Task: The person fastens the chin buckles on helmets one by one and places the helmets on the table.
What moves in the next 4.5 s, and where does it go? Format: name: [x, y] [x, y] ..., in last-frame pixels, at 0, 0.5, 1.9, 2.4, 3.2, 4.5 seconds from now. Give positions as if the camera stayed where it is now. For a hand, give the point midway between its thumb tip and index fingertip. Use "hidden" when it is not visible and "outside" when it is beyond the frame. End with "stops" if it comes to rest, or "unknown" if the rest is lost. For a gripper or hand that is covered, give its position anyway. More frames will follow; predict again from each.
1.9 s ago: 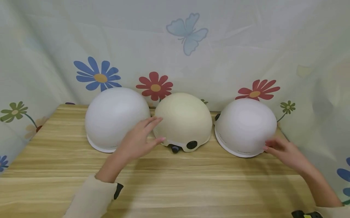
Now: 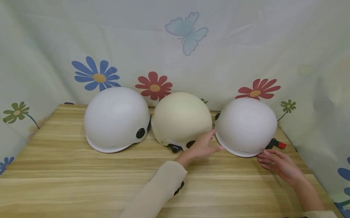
white helmet with black chin strap: [246, 127] [246, 127] [245, 126] [246, 124] [246, 117] [249, 118]
left hand: [216, 137] [218, 137] [226, 138] [227, 134] [226, 130] [232, 130]
right hand: [257, 151] [257, 151] [256, 151] [260, 149] [261, 136] [266, 131]

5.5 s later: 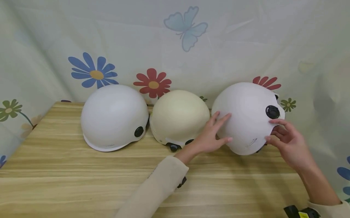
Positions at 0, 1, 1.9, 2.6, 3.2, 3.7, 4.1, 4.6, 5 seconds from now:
white helmet with black chin strap: [247, 118] [243, 123] [251, 124] [252, 127] [254, 130] [255, 132] [253, 131] [255, 135] [255, 135]
left hand: [226, 125] [228, 125] [223, 131] [227, 133] [224, 130] [223, 130] [220, 130] stops
right hand: [260, 129] [258, 140] [255, 144] [273, 146] [261, 156] [258, 160] [265, 150] [291, 133] [289, 133]

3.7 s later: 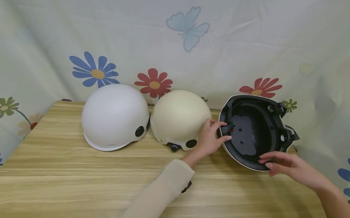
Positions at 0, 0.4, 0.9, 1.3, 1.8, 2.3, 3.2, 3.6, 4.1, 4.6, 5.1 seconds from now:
left hand: [223, 130] [221, 130] [220, 131] [220, 131] [220, 132] [220, 132] [219, 133] stops
right hand: [258, 160] [265, 150] [291, 133] [289, 134] [288, 134] [288, 135] [293, 124] [295, 120] [299, 121] [295, 127] [297, 117]

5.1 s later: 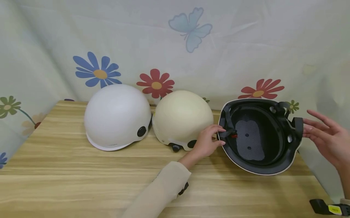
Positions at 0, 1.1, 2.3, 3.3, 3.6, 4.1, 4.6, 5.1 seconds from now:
right hand: [299, 118] [281, 130] [300, 120] [252, 144] [255, 134] [271, 117] [267, 122] [270, 126]

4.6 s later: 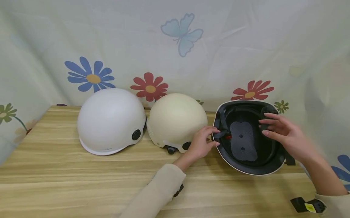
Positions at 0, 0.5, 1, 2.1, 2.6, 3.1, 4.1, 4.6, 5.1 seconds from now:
white helmet with black chin strap: [250, 137] [249, 136] [249, 135] [254, 141] [255, 142] [255, 142] [249, 139] stops
right hand: [258, 122] [261, 126] [261, 135] [238, 148] [237, 151] [237, 154] [257, 133] [253, 139] [260, 142]

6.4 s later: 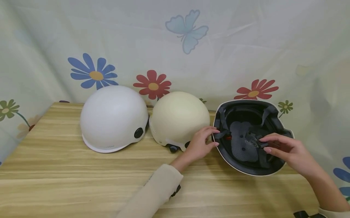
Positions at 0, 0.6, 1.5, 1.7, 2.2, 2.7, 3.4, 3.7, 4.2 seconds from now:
left hand: [215, 137] [219, 135] [219, 136] [220, 135] [221, 134] [220, 133] [222, 133] [225, 133] [235, 128]
right hand: [257, 144] [261, 140] [262, 132] [259, 133] [258, 134] [262, 135] [262, 135] [260, 137] [258, 138]

